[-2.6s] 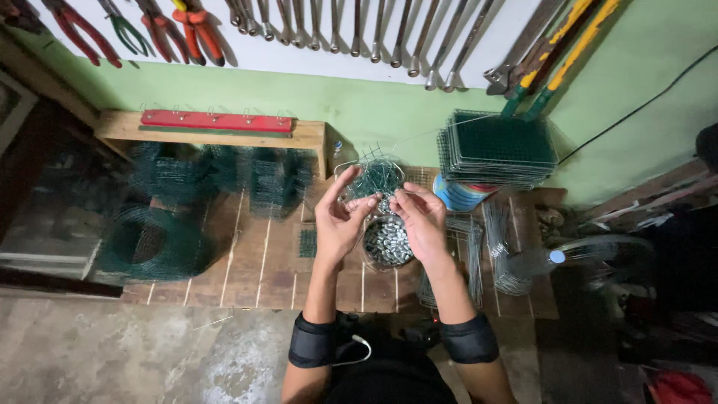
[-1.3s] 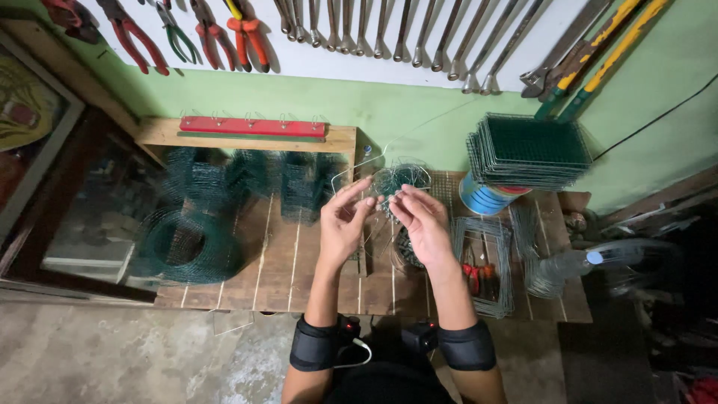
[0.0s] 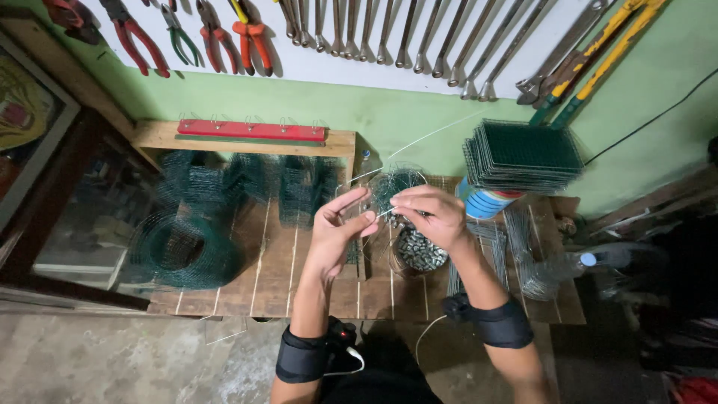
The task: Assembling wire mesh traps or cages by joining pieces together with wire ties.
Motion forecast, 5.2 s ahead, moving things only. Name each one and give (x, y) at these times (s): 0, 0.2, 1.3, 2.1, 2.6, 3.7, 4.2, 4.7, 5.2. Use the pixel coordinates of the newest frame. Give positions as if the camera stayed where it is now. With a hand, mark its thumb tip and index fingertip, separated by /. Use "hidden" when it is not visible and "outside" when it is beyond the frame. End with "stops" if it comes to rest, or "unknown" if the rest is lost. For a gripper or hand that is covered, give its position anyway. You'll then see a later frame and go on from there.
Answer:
bent wire frame with mesh panel: (374, 193) (371, 192) (363, 189) (363, 194) (361, 193) (369, 190) (381, 189) (415, 181) (426, 184)
left hand: (369, 216)/(365, 190) (372, 216)/(366, 187) (369, 213)/(360, 186) (370, 219)/(361, 188) (368, 218)/(358, 187) (374, 215)/(366, 189) (389, 214)/(378, 186) (421, 209)/(412, 183) (431, 206)/(411, 171)
right hand: (395, 209)/(406, 197) (401, 211)/(411, 192) (396, 203)/(400, 191) (395, 212)/(393, 201) (397, 211)/(389, 199) (404, 206)/(418, 183) (410, 203)/(429, 188) (440, 200)/(464, 192) (483, 219)/(484, 213)

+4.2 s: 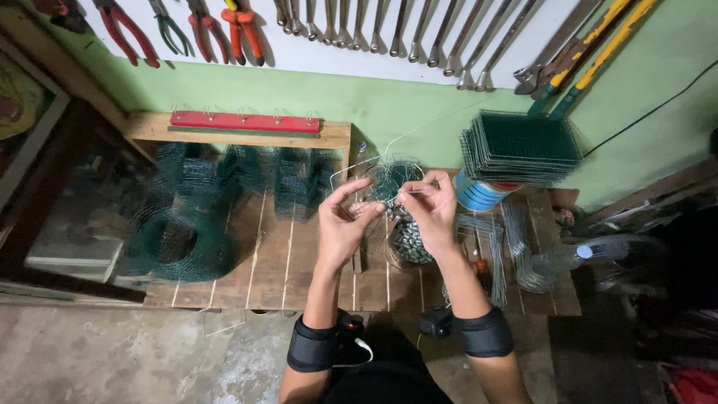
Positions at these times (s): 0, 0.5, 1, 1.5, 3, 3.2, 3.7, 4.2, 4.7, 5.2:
bent wire frame with mesh panel: (372, 182) (407, 174) (419, 177) (435, 181) (425, 172) (410, 168) (385, 170) (376, 171) stops
red-handled needle-nose pliers: (462, 264) (462, 264) (462, 264) (459, 254) (474, 206) (460, 204) (422, 201) (411, 198) stops
left hand: (380, 207)/(369, 179) (413, 202)/(404, 176) (423, 199)/(403, 163) (442, 204)/(413, 164) (431, 199)/(400, 158) (414, 196)/(379, 156) (391, 196)/(358, 153) (381, 196)/(351, 155) (381, 196)/(350, 153) (377, 203)/(354, 159)
right hand: (402, 196)/(421, 181) (433, 193)/(457, 184) (478, 212)/(480, 205) (447, 262)/(457, 260) (479, 196)/(463, 201) (455, 198)/(445, 206) (420, 199)/(415, 204) (411, 197)/(410, 205) (409, 198)/(405, 205) (405, 197)/(408, 196)

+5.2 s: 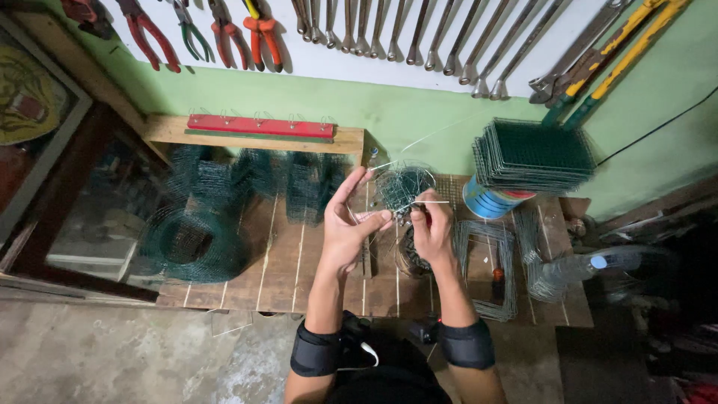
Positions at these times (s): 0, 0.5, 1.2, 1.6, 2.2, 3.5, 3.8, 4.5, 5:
red-handled needle-nose pliers: (417, 211) (420, 206) (406, 217) (405, 219) (406, 217) (402, 213) (403, 214) (405, 218) (410, 218)
left hand: (385, 215)/(362, 170) (386, 221)/(377, 182) (381, 201)/(362, 172) (382, 203)/(363, 173) (384, 203)/(354, 169) (381, 204)/(347, 169) (379, 204)/(345, 169) (378, 206)/(352, 170) (384, 206)/(365, 174)
right hand: (413, 209)/(416, 207) (414, 214)/(416, 199) (409, 207)/(394, 201) (409, 206)/(396, 200) (412, 205)/(397, 201) (408, 203)/(394, 205) (407, 203)/(395, 207) (411, 203)/(393, 212) (418, 200)/(404, 219)

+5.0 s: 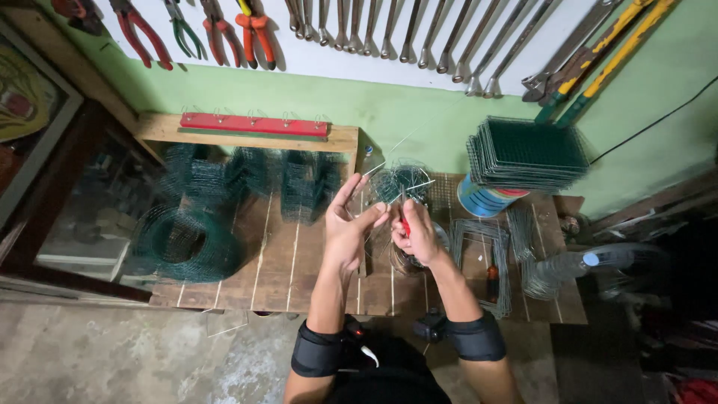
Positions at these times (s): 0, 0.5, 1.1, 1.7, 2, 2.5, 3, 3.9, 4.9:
bent wire frame with mesh panel: (381, 184) (406, 187) (444, 197) (453, 213) (456, 207) (464, 206) (468, 210) (466, 206) (464, 204)
red-handled needle-nose pliers: (404, 219) (451, 218) (491, 218) (513, 204) (532, 206) (523, 212) (527, 217) (529, 216) (520, 218)
left hand: (378, 206)/(359, 175) (406, 210)/(383, 174) (459, 220)/(423, 176) (448, 222)/(448, 209) (436, 205)/(438, 204) (450, 210)/(448, 201) (468, 218)/(453, 212) (468, 223)/(454, 214) (460, 217)/(451, 207)
right hand: (412, 200)/(398, 220) (433, 208)/(428, 203) (480, 211)/(471, 208) (489, 200)/(487, 204) (517, 202)/(505, 200) (504, 210)/(501, 209) (525, 203)/(519, 206) (521, 205)/(515, 199) (495, 215)/(494, 214)

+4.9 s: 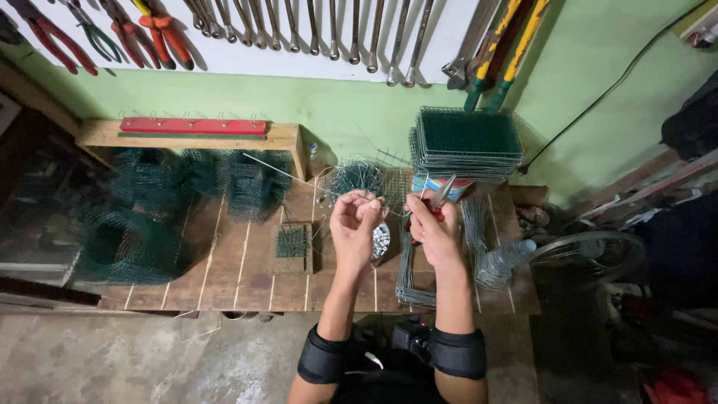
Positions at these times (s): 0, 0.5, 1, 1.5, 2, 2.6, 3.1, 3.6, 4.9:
bent wire frame with mesh panel: (379, 191) (377, 189) (377, 189) (372, 184) (371, 182) (369, 186) (363, 189) (363, 186) (304, 158)
red-handled needle-nose pliers: (438, 202) (436, 202) (437, 200) (441, 206) (418, 217) (415, 215) (418, 216) (443, 185) (343, 200)
left hand: (374, 204)/(366, 195) (371, 202)/(363, 197) (373, 203)/(364, 196) (368, 199)/(356, 194) (363, 199)/(351, 194) (363, 200)/(352, 196) (364, 205)/(354, 202) (358, 203)/(348, 192) (317, 185)/(308, 163)
right hand: (413, 201)/(412, 200) (410, 202)/(408, 202) (411, 194)/(413, 197) (410, 202)/(422, 188) (396, 211)/(396, 196) (402, 207)/(392, 203) (406, 205)/(394, 205) (419, 173)/(416, 166) (334, 188)/(329, 176)

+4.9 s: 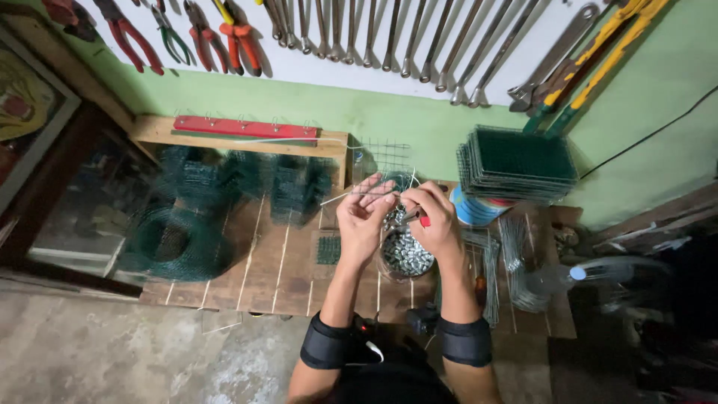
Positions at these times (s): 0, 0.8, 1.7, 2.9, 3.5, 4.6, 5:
bent wire frame with mesh panel: (379, 172) (353, 177) (363, 191) (401, 184) (416, 199) (429, 193) (428, 198)
red-handled needle-nose pliers: (417, 217) (390, 225) (403, 209) (425, 216) (449, 226) (481, 215) (480, 217)
left hand: (389, 198)/(378, 175) (356, 202)/(349, 190) (374, 207)/(364, 202) (417, 198)/(400, 205) (438, 212)/(423, 214) (464, 216)/(448, 218) (462, 218)/(447, 219)
right hand: (408, 203)/(407, 192) (366, 205)/(377, 195) (387, 201)/(385, 199) (431, 210)/(415, 224) (454, 220)/(446, 238) (478, 217)/(473, 211) (478, 222)/(472, 214)

